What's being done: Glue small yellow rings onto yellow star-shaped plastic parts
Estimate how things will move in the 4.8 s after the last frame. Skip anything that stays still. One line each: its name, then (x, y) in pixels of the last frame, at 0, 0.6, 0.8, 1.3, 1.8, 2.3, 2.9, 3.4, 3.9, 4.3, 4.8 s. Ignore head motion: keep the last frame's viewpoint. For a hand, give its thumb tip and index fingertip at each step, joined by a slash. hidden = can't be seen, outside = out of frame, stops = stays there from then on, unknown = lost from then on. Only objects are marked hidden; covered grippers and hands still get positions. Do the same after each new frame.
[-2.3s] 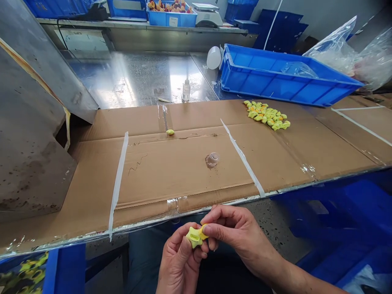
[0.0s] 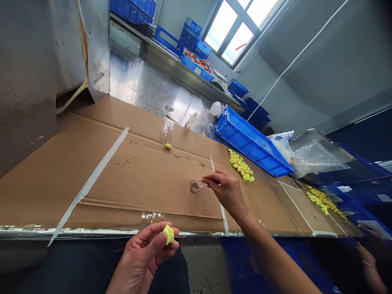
yellow plastic star: (168, 234) (168, 235) (168, 236) (168, 235) (168, 236) (168, 235) (169, 235) (178, 238) (178, 242) stops
small yellow ring: (203, 181) (202, 182) (202, 181) (202, 183) (204, 182) (203, 183) (212, 185) (210, 216) (187, 231) (182, 232) (181, 234)
left hand: (172, 230)/(171, 225) (170, 230)/(170, 224) (169, 229)/(170, 225) (169, 228)/(171, 224) (169, 230)/(171, 225) (168, 231)/(170, 225) (170, 230)/(172, 226) (180, 238)/(177, 226) (181, 241)/(178, 230) stops
right hand: (204, 178)/(202, 181) (203, 178)/(201, 182) (203, 177)/(201, 182) (204, 179)/(202, 183) (207, 178)/(205, 182) (204, 179)/(203, 182) (212, 180)/(211, 183) (211, 212)/(211, 212) (187, 227)/(185, 229) (184, 227)/(182, 229) (183, 230)/(180, 232)

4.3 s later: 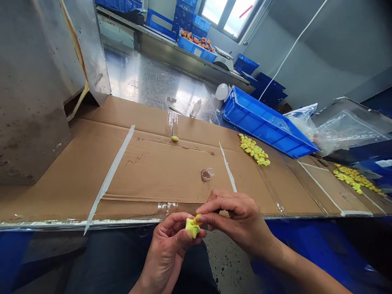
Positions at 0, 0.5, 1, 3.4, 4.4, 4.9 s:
yellow plastic star: (192, 228) (193, 228) (193, 236) (193, 253) hidden hidden
small yellow ring: (197, 219) (196, 221) (196, 229) (202, 245) (200, 266) (195, 262)
left hand: (194, 229)/(192, 218) (196, 228)/(193, 218) (198, 235)/(196, 232) (197, 258)/(192, 242) unknown
right hand: (198, 215)/(196, 217) (197, 217)/(194, 220) (198, 225)/(194, 229) (201, 252)/(195, 244) (208, 260)/(197, 266) (204, 256)/(192, 261)

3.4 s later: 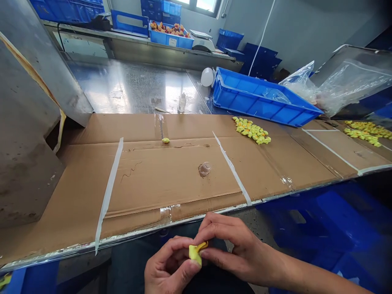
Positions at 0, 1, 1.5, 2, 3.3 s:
yellow plastic star: (195, 255) hidden hidden (174, 255) (187, 264)
small yellow ring: (202, 246) (200, 269) (193, 266) (176, 264) (188, 257)
right hand: (202, 253)/(195, 247) (207, 262)/(197, 269) (202, 259)/(191, 265) (195, 278)/(178, 231) (198, 275)/(189, 264)

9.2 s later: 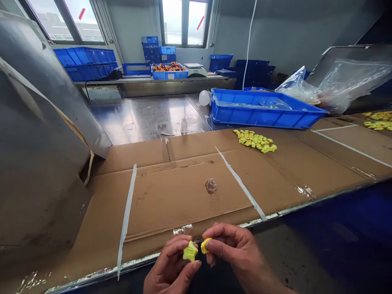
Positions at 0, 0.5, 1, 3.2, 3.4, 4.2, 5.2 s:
yellow plastic star: (190, 252) (198, 258) (201, 263) hidden hidden (187, 243) (189, 243)
small yellow ring: (206, 246) (205, 254) (208, 259) (213, 181) (212, 181) (212, 180) (215, 180)
left hand: (199, 260)/(185, 243) (208, 267)/(193, 248) (207, 274)/(195, 250) unknown
right hand: (204, 240)/(203, 240) (203, 244)/(205, 252) (205, 253)/(207, 257) (213, 177)/(212, 181) (212, 177)/(212, 181) (213, 177)/(212, 181) (214, 175)/(216, 178)

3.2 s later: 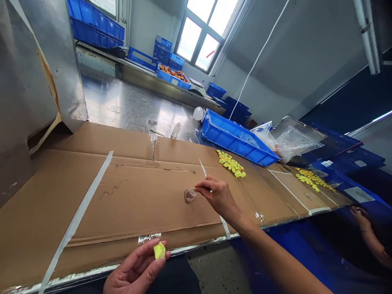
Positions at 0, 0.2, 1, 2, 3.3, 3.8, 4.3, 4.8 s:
yellow plastic star: hidden hidden (159, 253) (164, 253) (177, 255) (173, 261) (173, 261) (173, 265)
small yellow ring: (195, 189) (195, 190) (195, 189) (198, 189) (194, 229) (180, 250) (177, 251) (175, 256)
right hand: (197, 186)/(195, 190) (196, 186)/(194, 190) (196, 186)/(194, 190) (199, 184)/(199, 188) (195, 223)/(198, 226) (180, 246)/(180, 248) (177, 248)/(177, 250) (176, 253)/(175, 256)

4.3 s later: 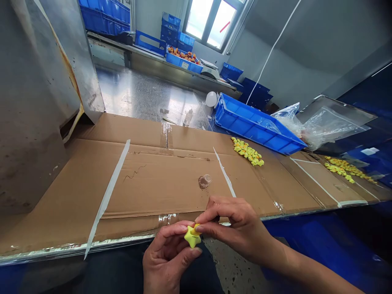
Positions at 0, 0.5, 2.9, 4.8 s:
yellow plastic star: (192, 237) (193, 240) (188, 252) (190, 278)
small yellow ring: (196, 229) (195, 232) (187, 240) (199, 272)
left hand: (202, 246)/(184, 231) (202, 247)/(186, 236) (194, 256)/(186, 239) (184, 285)/(191, 272)
right hand: (196, 226)/(196, 228) (196, 230)/(194, 232) (214, 231)/(204, 218) (206, 270)/(198, 269)

